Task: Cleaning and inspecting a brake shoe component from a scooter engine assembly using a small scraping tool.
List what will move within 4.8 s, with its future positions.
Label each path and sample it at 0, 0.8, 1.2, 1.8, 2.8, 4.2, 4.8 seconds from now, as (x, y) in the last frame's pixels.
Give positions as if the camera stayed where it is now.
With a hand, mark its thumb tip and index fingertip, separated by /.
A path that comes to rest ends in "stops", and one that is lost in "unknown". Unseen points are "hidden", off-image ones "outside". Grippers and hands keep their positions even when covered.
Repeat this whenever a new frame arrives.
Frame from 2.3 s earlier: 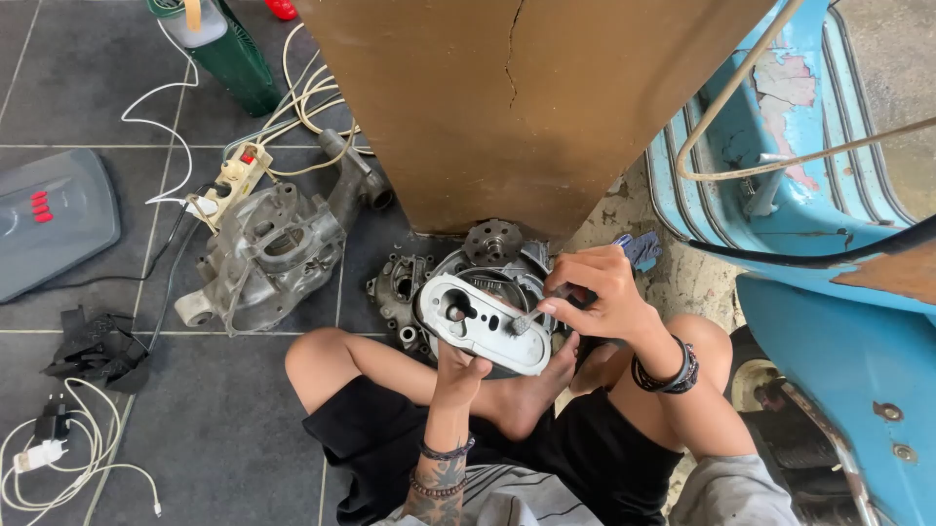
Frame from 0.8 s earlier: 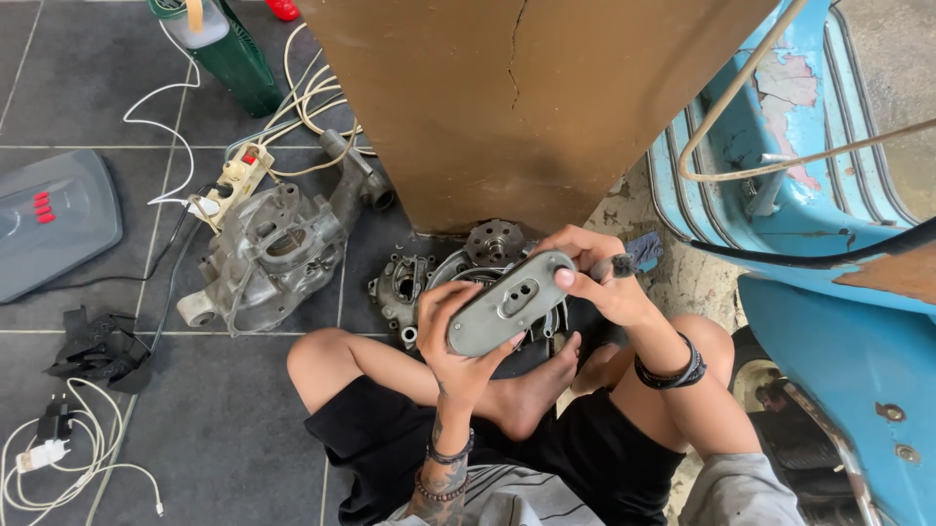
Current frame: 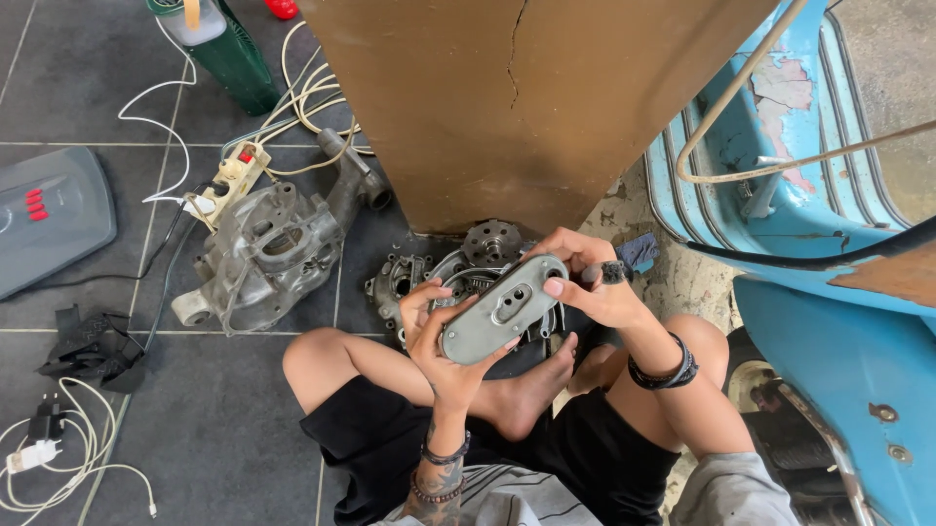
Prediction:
oval gray metal filter part: (503, 310) (496, 305) (505, 299) (501, 293) (487, 280) (511, 276) (575, 251)
blue-handled toothbrush: (592, 275) (594, 282) (604, 277) (599, 272) (590, 270) (606, 263) (676, 234)
left hand: (518, 339)/(478, 305) (494, 321)/(444, 300) (480, 310)/(449, 299) (474, 313)/(443, 317) (439, 299)/(434, 309) (479, 308)/(423, 276) (463, 303)/(459, 301)
right hand: (548, 282)/(528, 260) (545, 301)/(534, 267) (550, 293)/(540, 262) (548, 286)/(539, 256) (536, 285)/(533, 252) (556, 269)/(554, 242) (637, 220)/(619, 203)

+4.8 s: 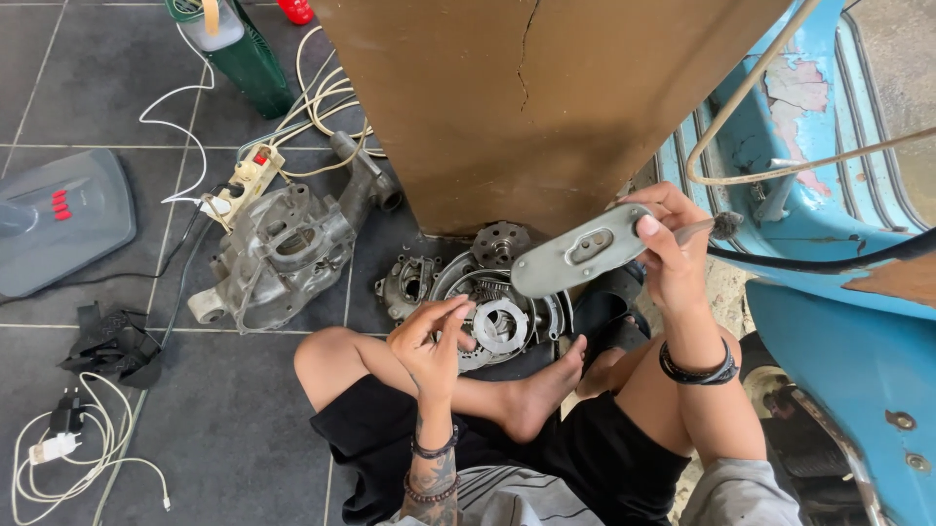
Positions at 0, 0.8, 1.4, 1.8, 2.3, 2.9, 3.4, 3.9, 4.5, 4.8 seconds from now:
oval gray metal filter part: (582, 251) (540, 323) (515, 305) (520, 305) (513, 303) (498, 303) (500, 303) (498, 310) stops
blue-handled toothbrush: (684, 234) (618, 285) (589, 249) (590, 236) (584, 256) (580, 262) (576, 275) (564, 299) (567, 290) (547, 316)
left hand: (469, 303)/(465, 300) (497, 335)/(526, 333) (491, 330)/(507, 302) (493, 333)/(513, 298) (478, 327)/(532, 318) (450, 313)/(472, 300) (469, 328)/(481, 311) (471, 348)/(495, 283) (463, 335)/(477, 289) (462, 335)/(472, 287)
right hand: (644, 219)/(626, 203) (575, 291)/(554, 250) (589, 248)/(576, 237) (576, 247)/(567, 239) (563, 265)/(550, 259) (561, 269)/(542, 254) (559, 273)/(531, 258) (549, 294)/(515, 286) (552, 283)/(519, 273) (536, 314)/(501, 309)

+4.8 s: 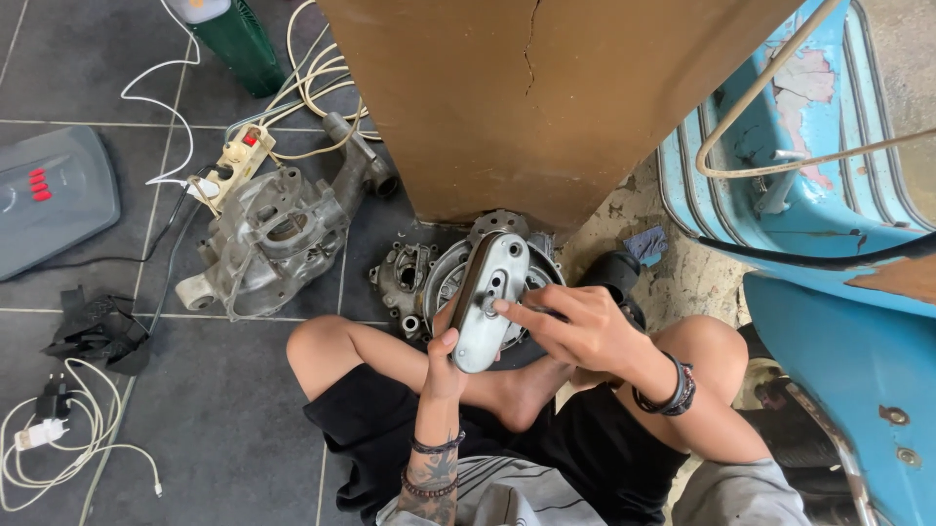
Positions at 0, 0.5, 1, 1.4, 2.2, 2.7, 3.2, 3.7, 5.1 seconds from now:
oval gray metal filter part: (488, 301) (499, 306) (505, 304) (510, 308) (504, 311) (507, 305) (506, 302) (507, 304) (476, 304)
blue-handled toothbrush: (547, 313) (584, 263) (614, 238) (622, 240) (609, 255) (580, 280) (580, 275) (595, 263) (589, 278)
left hand: (458, 330)/(468, 281) (463, 325)/(476, 278) (476, 336)/(511, 299) (464, 334)/(491, 287) (461, 336)/(504, 298) (461, 328)/(491, 290) (460, 325)/(484, 289) (464, 322)/(481, 286) (502, 343)/(475, 257)
right hand: (535, 311)/(499, 306) (557, 283)/(548, 279) (573, 264)/(566, 260) (566, 278)/(568, 269) (552, 301)/(552, 289) (528, 333)/(528, 323) (528, 333)/(528, 318) (540, 317)/(542, 305) (543, 330)/(541, 321)

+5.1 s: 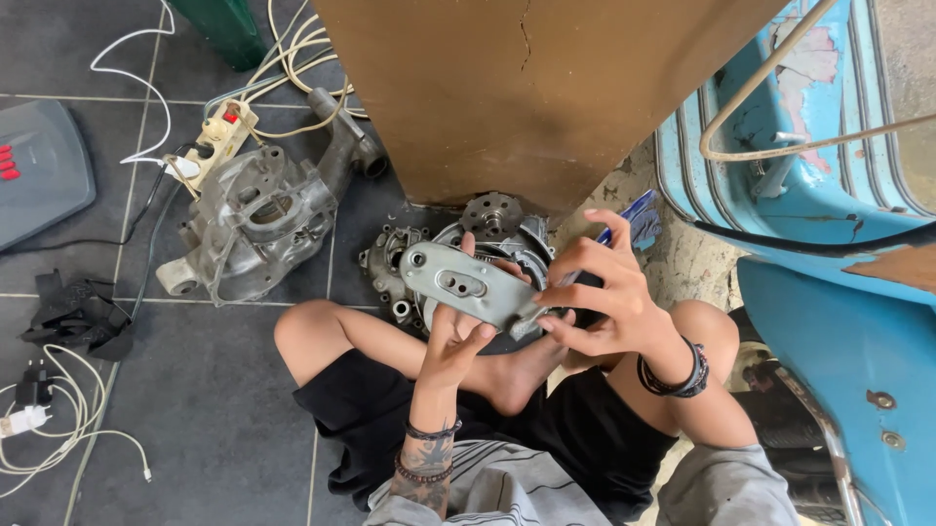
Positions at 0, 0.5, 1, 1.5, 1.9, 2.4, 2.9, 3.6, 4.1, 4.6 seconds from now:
oval gray metal filter part: (471, 286) (457, 279) (462, 282) (471, 284) (473, 287) (482, 291) (487, 289) (491, 288) (492, 293) (500, 295)
blue-handled toothbrush: (588, 260) (618, 241) (614, 242) (592, 262) (600, 250) (620, 239) (591, 262) (594, 263) (603, 246) (597, 252)
left hand: (497, 327)/(470, 238) (478, 318)/(458, 226) (493, 318)/(461, 233) (504, 323)/(471, 237) (506, 326)/(472, 239) (514, 328)/(477, 237) (523, 326)/(490, 239) (527, 328)/(493, 241) (528, 326)/(497, 242) (530, 332)/(503, 249)
right hand: (539, 314)/(537, 305) (563, 287)/(563, 274) (560, 291)/(560, 276) (535, 315)/(539, 304) (545, 307)/(545, 291) (561, 288)/(561, 273) (535, 312)/(539, 304) (531, 317)/(538, 306) (546, 297)/(549, 282) (540, 302)/(543, 291)

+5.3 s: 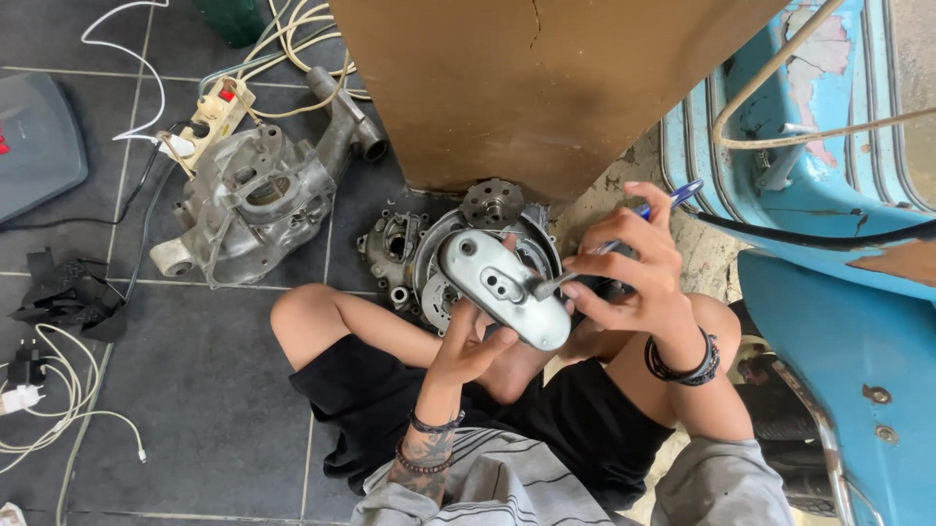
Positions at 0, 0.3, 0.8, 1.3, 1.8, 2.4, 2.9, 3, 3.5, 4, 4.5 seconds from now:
oval gray metal filter part: (503, 288) (507, 292) (514, 292) (518, 300) (516, 309) (517, 299) (518, 312) stops
blue-handled toothbrush: (617, 238) (614, 236) (623, 227) (597, 252) (607, 243) (602, 250) (619, 235) (598, 252) (624, 230) (606, 248) (623, 229)
left hand: (524, 336)/(496, 261) (497, 324)/(520, 279) (502, 320)/(526, 286) (495, 328)/(525, 309) (522, 334)/(520, 300) (491, 319)/(531, 294) (495, 331)/(508, 237) stops
right hand: (563, 282)/(563, 269) (557, 276)/(564, 265) (569, 263)/(579, 251) (549, 303)/(561, 291) (555, 290)/(564, 275) (548, 295)/(554, 284) (566, 285)/(563, 271) (547, 312)/(546, 299) (568, 277)/(572, 262) (550, 305)/(555, 290) (565, 278)/(570, 263)

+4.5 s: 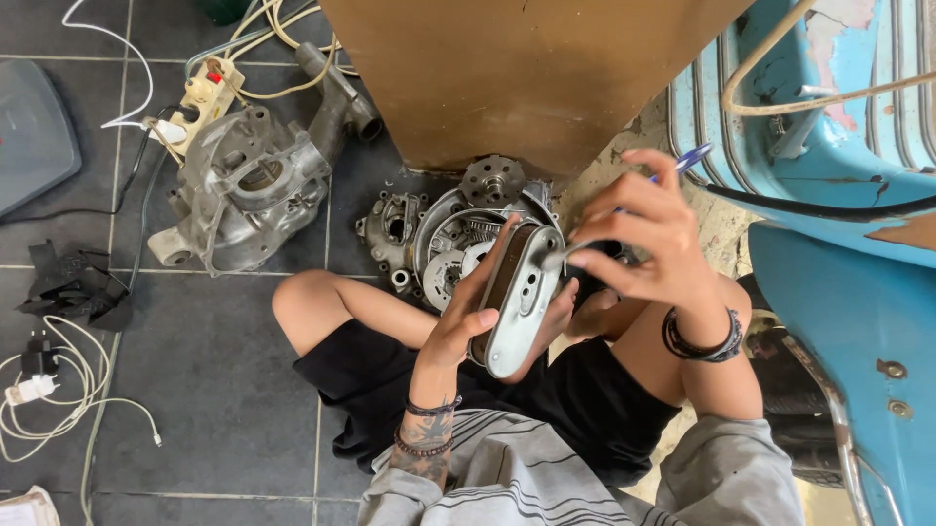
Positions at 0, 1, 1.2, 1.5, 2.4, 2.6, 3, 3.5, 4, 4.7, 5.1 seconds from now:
oval gray metal filter part: (519, 298) (524, 295) (527, 298) (521, 294) (513, 291) (514, 291) (518, 293) (517, 299) (517, 303) (520, 308) (538, 313)
blue-handled toothbrush: (626, 206) (601, 233) (622, 211) (612, 221) (605, 223) (617, 213) (627, 208) (611, 223) (621, 217) (630, 219) (652, 207)
left hand: (491, 314)/(508, 221) (503, 311)/(514, 220) (509, 320)/(522, 225) (499, 309)/(508, 217) (490, 312)/(502, 216) (485, 311)/(499, 214) (494, 315)/(509, 218) (487, 323)/(504, 222) (487, 327)/(507, 220) (489, 331)/(509, 229) (524, 331)/(537, 231)
right hand: (565, 259)/(570, 243) (544, 293)/(545, 279) (562, 259)/(565, 243) (553, 276)/(554, 260) (548, 272)/(551, 258) (560, 257)/(564, 243) (568, 250)/(575, 235) (553, 272)/(563, 256) (561, 268)/(567, 252) (571, 262)/(579, 248) (591, 251)/(593, 239)

